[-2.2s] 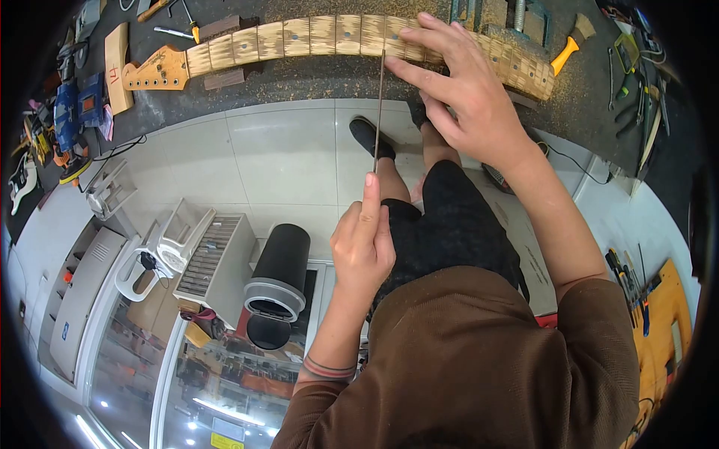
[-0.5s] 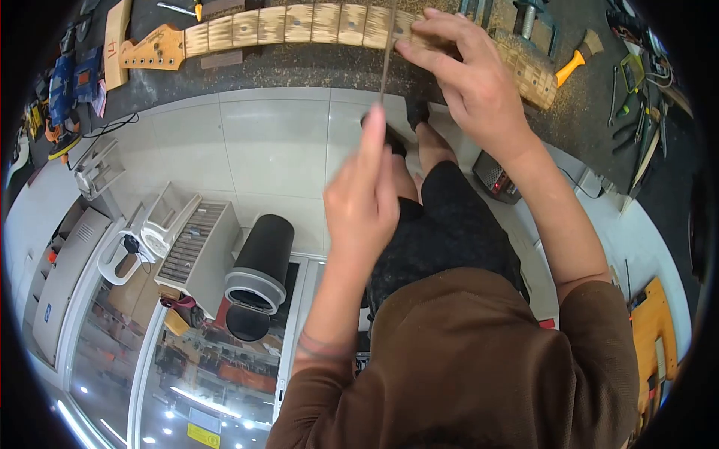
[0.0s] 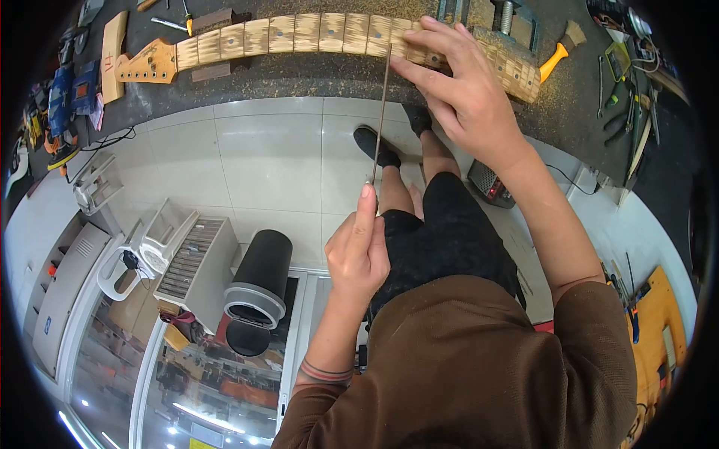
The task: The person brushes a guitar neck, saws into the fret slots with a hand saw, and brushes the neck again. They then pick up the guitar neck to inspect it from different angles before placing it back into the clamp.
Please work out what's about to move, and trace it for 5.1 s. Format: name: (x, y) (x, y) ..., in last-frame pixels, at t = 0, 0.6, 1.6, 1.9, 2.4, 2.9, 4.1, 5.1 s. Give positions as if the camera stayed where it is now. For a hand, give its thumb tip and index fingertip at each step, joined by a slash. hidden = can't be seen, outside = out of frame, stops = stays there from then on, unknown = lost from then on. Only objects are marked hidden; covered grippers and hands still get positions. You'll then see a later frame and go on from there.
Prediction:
thin hand saw with wooden handle: (381, 126) (389, 55) (389, 54) (389, 37) (393, 21) (384, 25) (379, 63) (394, 28)
wooden guitar neck: (331, 33) (335, 32) (335, 33) (340, 33) (359, 34) stops
left hand: (368, 215)/(362, 180) (383, 152)/(378, 105) (381, 156)/(377, 109) (383, 129)/(378, 83) (386, 96)/(376, 50) (381, 99)/(362, 51) (376, 142)/(367, 98) (392, 114)/(386, 64)
right hand: (430, 79)/(394, 61) (437, 77)/(399, 56) (438, 67)/(400, 54) (436, 71)/(401, 55) (438, 68)/(419, 37) (436, 70)/(416, 39) (426, 63)/(427, 21) (427, 64)/(429, 22)

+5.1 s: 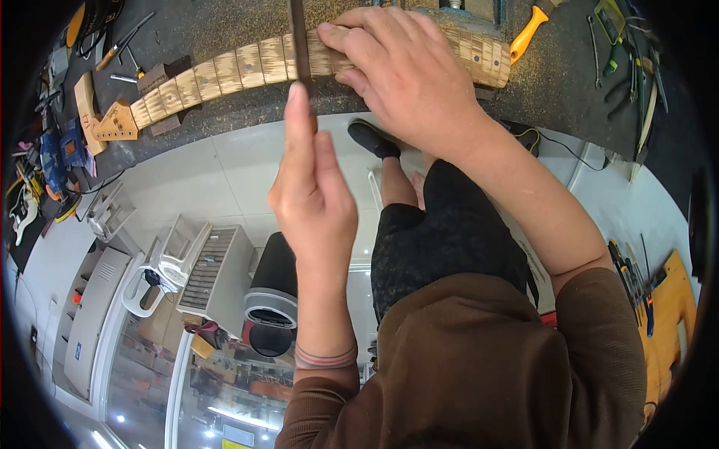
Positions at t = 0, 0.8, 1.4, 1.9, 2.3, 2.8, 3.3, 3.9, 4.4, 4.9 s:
thin hand saw with wooden handle: (301, 47) (300, 47) (305, 82) (304, 53) (301, 59) (290, 157) (322, 148) (316, 136) (311, 100) (301, 53)
wooden guitar neck: (281, 58) (276, 58) (277, 58) (274, 58) (269, 59) (262, 62) (269, 59) stops
left hand: (321, 142)/(299, 92) (319, 148)/(296, 101) (322, 164)/(300, 123) (324, 145)/(301, 101) (325, 153)/(302, 107) (316, 243)/(292, 217) (331, 235)/(314, 206) (332, 215)/(310, 181) (328, 195)/(308, 158) (323, 153)/(300, 109)
right hand: (350, 75)/(339, 26) (352, 73)/(335, 25) (350, 72)/(334, 26) (349, 75)/(333, 30) (350, 77)/(334, 31) (367, 166)/(342, 152) (369, 102)/(323, 78) (366, 79)/(314, 64) (367, 81)/(333, 69) (368, 81)/(337, 70)

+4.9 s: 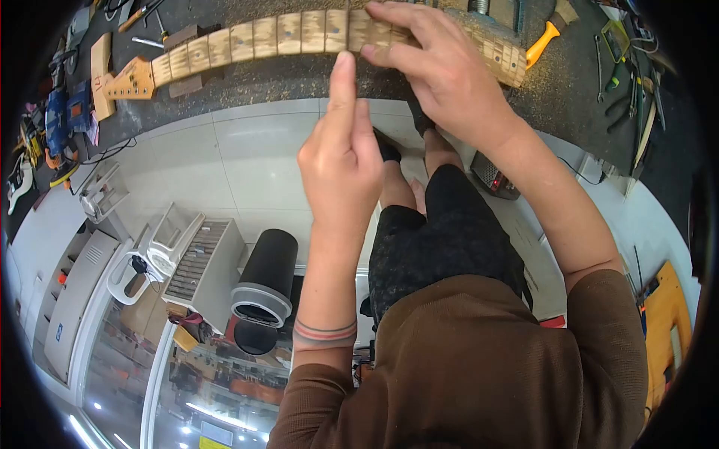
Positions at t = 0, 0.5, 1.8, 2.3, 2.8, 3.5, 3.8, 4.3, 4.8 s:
thin hand saw with wooden handle: (347, 27) (338, 137) (369, 46) (370, 28) (383, 133) (394, 18) (385, 103) (379, 159) (399, 133)
wooden guitar neck: (311, 31) (306, 32) (320, 30) (319, 30) (323, 30) (325, 30) stops
left hand: (351, 125)/(339, 76) (346, 224)/(334, 194) (372, 153)/(361, 104) (374, 129)/(361, 81) (379, 224)/(373, 190) (392, 116)/(383, 64) (383, 183)/(378, 140) (377, 236)/(371, 205) (391, 224)/(387, 189)
right hand: (405, 62)/(378, 47) (403, 95)/(370, 81) (431, 64)/(386, 46) (432, 66)/(395, 45) (446, 73)/(403, 52) (450, 69)/(405, 50) (449, 65)/(407, 50) (452, 68)/(408, 50) (466, 79)/(417, 58)

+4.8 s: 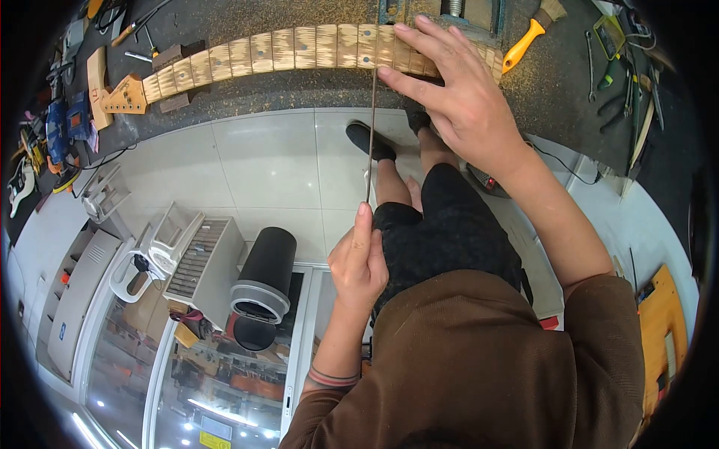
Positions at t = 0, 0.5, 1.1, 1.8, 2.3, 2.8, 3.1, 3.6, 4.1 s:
thin hand saw with wooden handle: (372, 141) (375, 49) (374, 51) (383, 144) (393, 98) (393, 73) (389, 124) (398, 145) (411, 76)
wooden guitar neck: (294, 48) (296, 48) (296, 48) (303, 46) (304, 47) (307, 49) (301, 51) (308, 50) (311, 48)
left hand: (366, 229)/(359, 196) (377, 149)/(367, 101) (376, 146)/(368, 101) (376, 229)/(370, 197) (387, 187)/(382, 145) (391, 172)/(385, 125) (382, 204)/(378, 169) (388, 229)/(384, 197) (408, 169)/(402, 123)
right hand: (435, 86)/(380, 70) (433, 86)/(383, 67) (434, 80)/(392, 64) (448, 95)/(400, 74) (448, 91)/(406, 68) (449, 89)/(411, 67) (451, 91)/(411, 68) (460, 104)/(421, 81) (464, 99)/(429, 71)

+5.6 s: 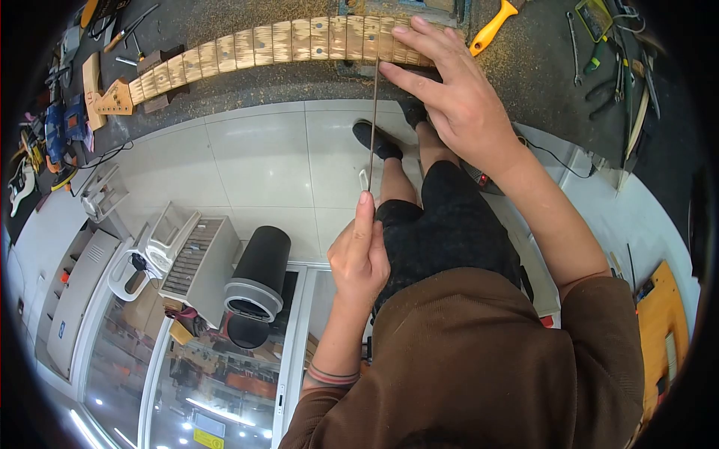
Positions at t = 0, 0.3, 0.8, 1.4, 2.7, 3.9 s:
thin hand saw with wooden handle: (373, 132) (381, 18) (381, 3) (388, 134) (390, 101) (402, 110)
wooden guitar neck: (272, 44) (267, 44) (257, 45) (267, 44) (274, 43) (283, 40)
left hand: (367, 221)/(360, 185) (381, 118)/(372, 67) (384, 113)/(371, 63) (380, 219)/(375, 186) (389, 189)/(382, 152) (399, 203)/(394, 167)
right hand: (432, 84)/(388, 64) (427, 79)/(394, 59) (429, 81)/(393, 58) (441, 88)/(404, 63) (446, 84)/(413, 57) (452, 91)/(420, 67)

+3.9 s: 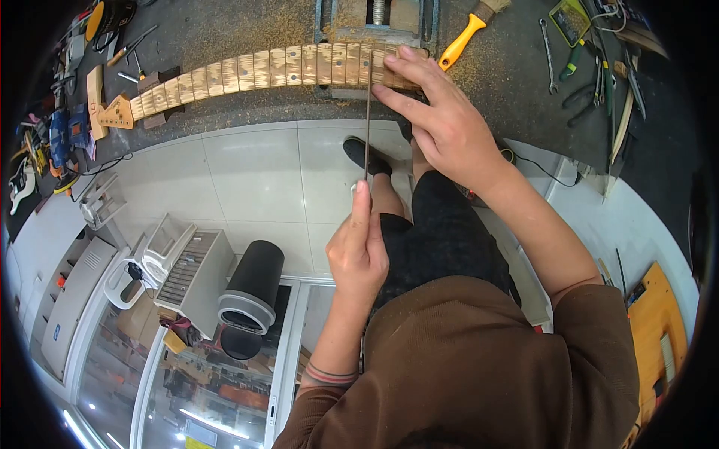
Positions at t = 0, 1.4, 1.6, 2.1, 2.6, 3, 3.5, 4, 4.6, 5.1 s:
thin hand saw with wooden handle: (368, 128) (341, 142) (345, 137) (358, 138) (361, 111) (361, 131) (361, 111) (327, 188) (146, 153) (96, 101)
wooden guitar neck: (259, 70) (253, 65) (251, 53) (249, 63) (250, 63) (247, 63) (247, 64) (210, 75) (164, 93) (165, 68)
left hand: (369, 215)/(360, 181) (346, 225)/(333, 194) (346, 222)/(335, 190) (354, 222)/(346, 189) (365, 198)/(355, 159) (365, 208)/(355, 171) (362, 193)/(354, 155) (341, 261)/(309, 242) (171, 123)/(154, 139) (145, 83)/(129, 97)
right hand: (413, 108)/(381, 88) (380, 97)/(376, 56) (368, 87)/(366, 47) (389, 104)/(367, 73) (403, 98)/(370, 67) (413, 99)/(371, 65) (415, 100)/(370, 65) (415, 100)/(365, 64) (289, 78)/(263, 27) (271, 62)/(255, 18)

